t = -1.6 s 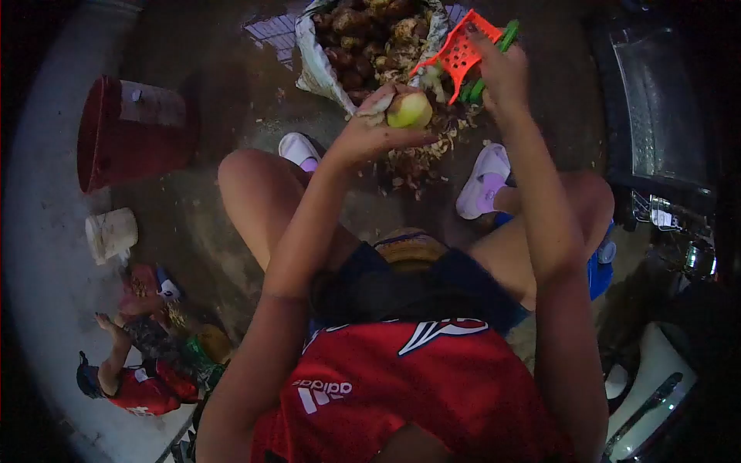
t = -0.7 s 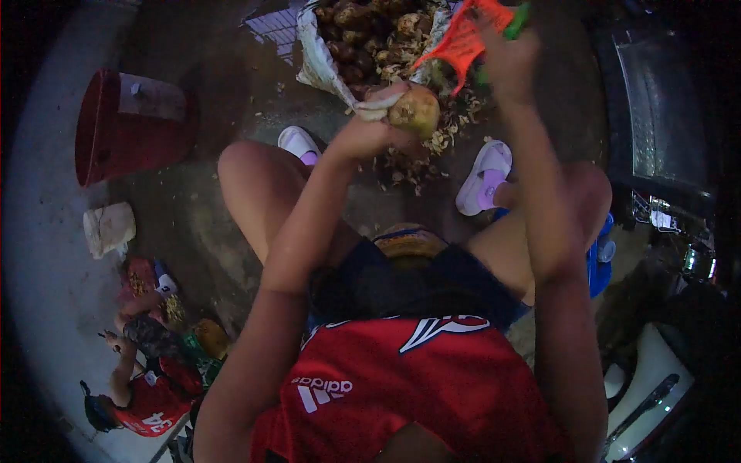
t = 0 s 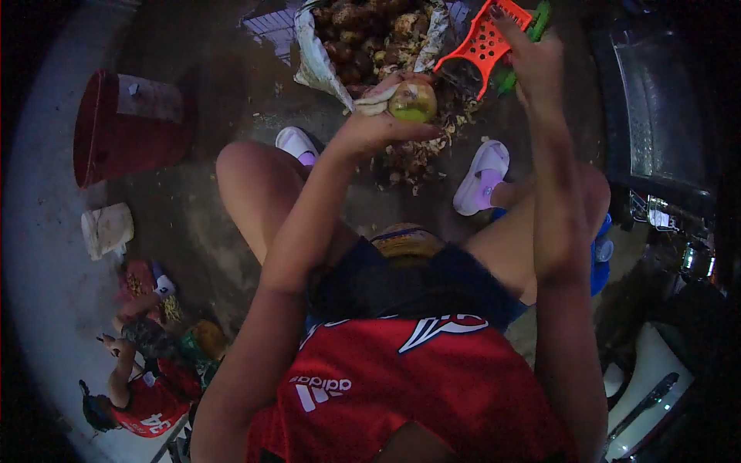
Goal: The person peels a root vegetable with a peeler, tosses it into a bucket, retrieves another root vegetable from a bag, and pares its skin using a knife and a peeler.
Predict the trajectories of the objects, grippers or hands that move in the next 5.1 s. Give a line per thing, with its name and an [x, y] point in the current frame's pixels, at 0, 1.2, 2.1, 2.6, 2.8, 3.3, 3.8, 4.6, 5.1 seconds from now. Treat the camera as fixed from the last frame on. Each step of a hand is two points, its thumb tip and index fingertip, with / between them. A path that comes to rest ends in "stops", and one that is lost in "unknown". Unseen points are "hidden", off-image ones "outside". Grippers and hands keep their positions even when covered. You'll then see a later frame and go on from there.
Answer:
small peeled yellow potato: [412, 102] [409, 109] [408, 111] [408, 108] [419, 110] [411, 121] [415, 111] [411, 104] [411, 105]
orange plastic peeler-grater: [485, 44] [457, 48] [480, 32] [468, 49] [436, 68] [483, 27] [433, 62] [484, 39] [457, 55]
green-handled knife: [537, 23] [505, 30] [531, 17] [517, 24] [481, 33] [533, 14] [480, 29] [537, 17] [506, 24]
left hand: [439, 135]/[426, 87] [420, 142]/[415, 91] [423, 149]/[422, 99] [429, 142]/[420, 96] [432, 143]/[426, 98] [422, 159]/[427, 108] [421, 144]/[422, 96] [425, 132]/[426, 94] [431, 137]/[431, 118]
right hand: [498, 13]/[504, 15] [473, 28]/[475, 29] [504, 7]/[502, 12] [479, 25]/[478, 25] [439, 38]/[446, 38] [499, 9]/[500, 4] [447, 33]/[478, 19] [495, 4]/outside [469, 23]/[471, 27]

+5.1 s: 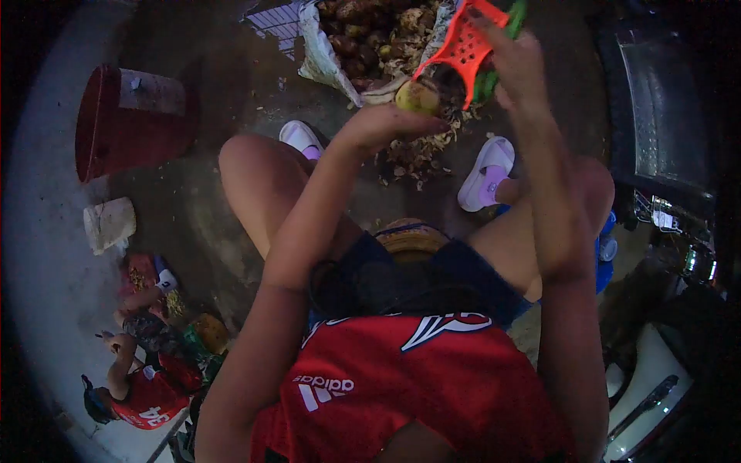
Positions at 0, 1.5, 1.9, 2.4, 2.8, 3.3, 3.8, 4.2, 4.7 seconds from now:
orange plastic peeler-grater: [465, 49] [451, 40] [437, 58] [451, 45] [450, 50] [480, 21] [471, 33] [474, 27] [441, 52]
green-handled knife: [515, 19] [500, 16] [486, 24] [501, 15] [501, 19] [536, 10] [525, 8] [528, 13] [489, 21]
left hand: [438, 131]/[438, 112] [428, 132]/[422, 90] [428, 122]/[419, 74] [436, 123]/[428, 72] [429, 120]/[424, 75] [430, 118]/[421, 75] [429, 127]/[426, 79] [442, 125]/[423, 75] [444, 120]/[427, 80]
right hand: [479, 16]/[480, 20] [465, 13]/[506, 7] [443, 26]/[447, 24] [464, 11]/[496, 20] [460, 18]/[514, 3] [501, 4]/[537, 7] [492, 3]/[529, 14] [492, 4]/[524, 17] [448, 21]/[452, 24]

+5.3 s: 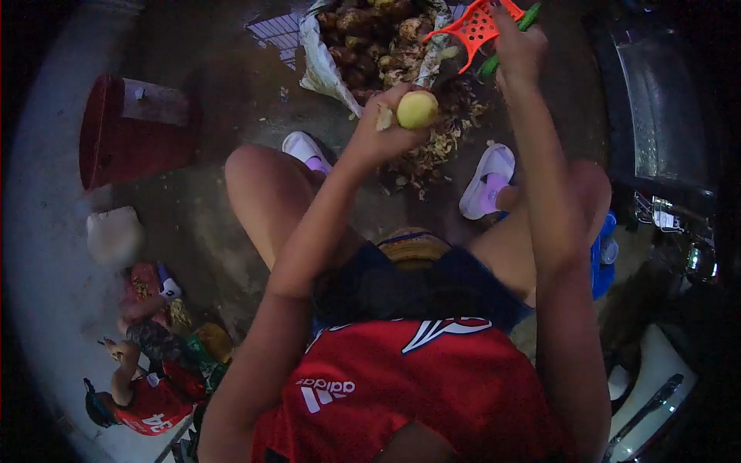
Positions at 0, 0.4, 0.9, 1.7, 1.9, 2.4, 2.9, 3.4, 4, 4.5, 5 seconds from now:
small peeled yellow potato: [417, 110] [425, 120] [420, 118] [423, 118] [419, 100] [422, 108] [418, 110] [417, 111] [402, 110] [410, 114] [409, 110]
orange plastic peeler-grater: [476, 27] [483, 30] [437, 69] [468, 35] [473, 42] [465, 48] [442, 65] [477, 30] [478, 40] [460, 42] [460, 44]
green-handled knife: [527, 19] [531, 22] [479, 34] [514, 15] [512, 18] [515, 20] [484, 30] [526, 18] [515, 27] [507, 18] [509, 22]
left hand: [427, 132]/[426, 100] [438, 150]/[441, 119] [425, 143]/[433, 114] [438, 152]/[439, 111] [427, 113]/[430, 88] [439, 135]/[437, 95] [431, 134]/[430, 92] [408, 133]/[440, 107] [386, 86]/[401, 79] [387, 98]/[411, 85] [384, 96]/[397, 85]
right hand: [486, 15]/[490, 18] [493, 9]/[494, 25] [445, 23]/[461, 30] outside [497, 12]/[519, 3] [488, 8]/[522, 1] [466, 19]/[515, 7] [498, 9]/[505, 18] [493, 15]/[480, 18] [481, 5]/[506, 4] [487, 3]/[518, 5]

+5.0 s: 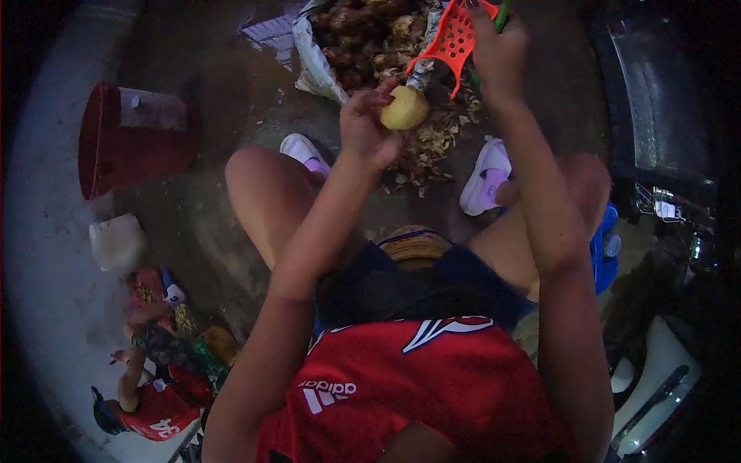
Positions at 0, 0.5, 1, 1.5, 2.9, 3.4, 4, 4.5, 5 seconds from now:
small peeled yellow potato: [404, 109] [405, 94] [404, 101] [401, 105] hidden hidden hidden hidden hidden
orange plastic peeler-grater: [453, 41] [450, 41] [433, 44] [457, 33] [480, 95] [465, 31] [475, 28] [480, 32] [489, 48]
green-handled knife: [501, 16] [496, 17] [477, 22] [508, 14] [510, 73] [487, 7] [495, 4] [501, 7] [514, 53]
large brown root vegetable: [406, 29] [406, 29] [406, 29] [406, 29] [406, 29] [406, 29] [410, 23] [401, 21] [355, 65]
left hand: [378, 96]/[390, 84] [370, 73]/[408, 83] [378, 80]/[413, 84] [381, 85]/[414, 94] [144, 107]/[139, 100] [378, 23]/[371, 18] [409, 30]/[401, 34] [398, 29]/[391, 23] [339, 64]/[360, 51]
right hand: outside [476, 11]/[501, 25] [455, 14]/[467, 22] [479, 4]/[488, 17] [490, 66]/[488, 67] [471, 11]/[482, 11] [480, 8]/[489, 8] [486, 12]/[494, 11] [496, 36]/[488, 35]

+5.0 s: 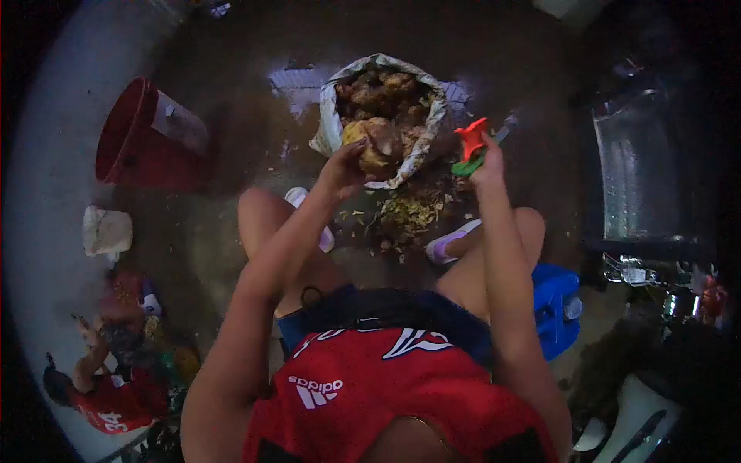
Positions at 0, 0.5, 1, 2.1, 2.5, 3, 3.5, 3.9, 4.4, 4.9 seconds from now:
orange plastic peeler-grater: [472, 139] [426, 216] [416, 218] [413, 215] [414, 214] [422, 208] [424, 208] [422, 218] [419, 219] [411, 220]
green-handled knife: [492, 144] [446, 212] [434, 196] [428, 192] [429, 191] [439, 186] [442, 185] [437, 187] [436, 186] [422, 188]
large brown root vegetable: [372, 146] [348, 197] [358, 173] [346, 180] [349, 178] [352, 177] [353, 176] [358, 177] [362, 166] [382, 171]
left hand: [359, 140]/[375, 133] [340, 193]/[353, 169] [342, 161]/[357, 153] [337, 159]/[367, 157] [323, 156]/[370, 152] [323, 154]/[366, 148] [338, 170]/[363, 154] [349, 167]/[359, 153] [366, 163]/[361, 143] [388, 174]/[378, 153]
right hand: [480, 129]/[473, 128] [432, 204]/[428, 206] [416, 199]/[425, 196] [412, 198]/[420, 191] [414, 198]/[422, 191] [421, 191]/[433, 190] [425, 190]/[436, 189] [421, 194]/[423, 193] [419, 196]/[420, 197] [407, 202]/[417, 197]

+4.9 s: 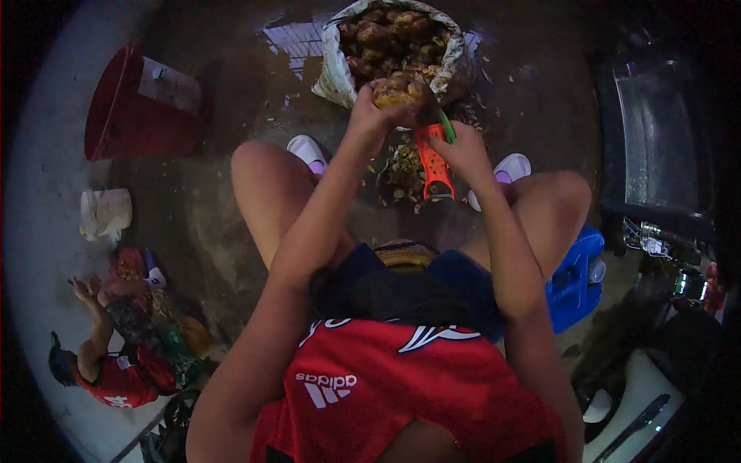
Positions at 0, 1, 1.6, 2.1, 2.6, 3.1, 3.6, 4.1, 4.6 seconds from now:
orange plastic peeler-grater: [434, 161] [441, 158] [467, 152] [448, 111] [444, 116] [441, 120] hidden hidden hidden
green-handled knife: [446, 125] [460, 120] [470, 106] [444, 98] [425, 101] [434, 99] [420, 111] [424, 110] [429, 108]
large brown root vegetable: [403, 98] [413, 94] [425, 104] [409, 97] [396, 95] [394, 103] [393, 91] [391, 93] [397, 98]
left hand: [407, 105]/[393, 84] [384, 81]/[398, 74] [398, 106]/[415, 96] [386, 112]/[393, 74] [396, 122]/[389, 77] [392, 132]/[391, 82] [408, 122]/[381, 74] [403, 121]/[376, 73] [405, 129]/[385, 78]
right hand: [430, 140]/[440, 136] [439, 134]/[450, 132] [465, 124]/[467, 109] [456, 114]/[460, 99] [441, 112]/[441, 94] [444, 112]/[446, 103] [449, 123]/[446, 113] [449, 122]/[449, 115] [449, 115]/[450, 109]

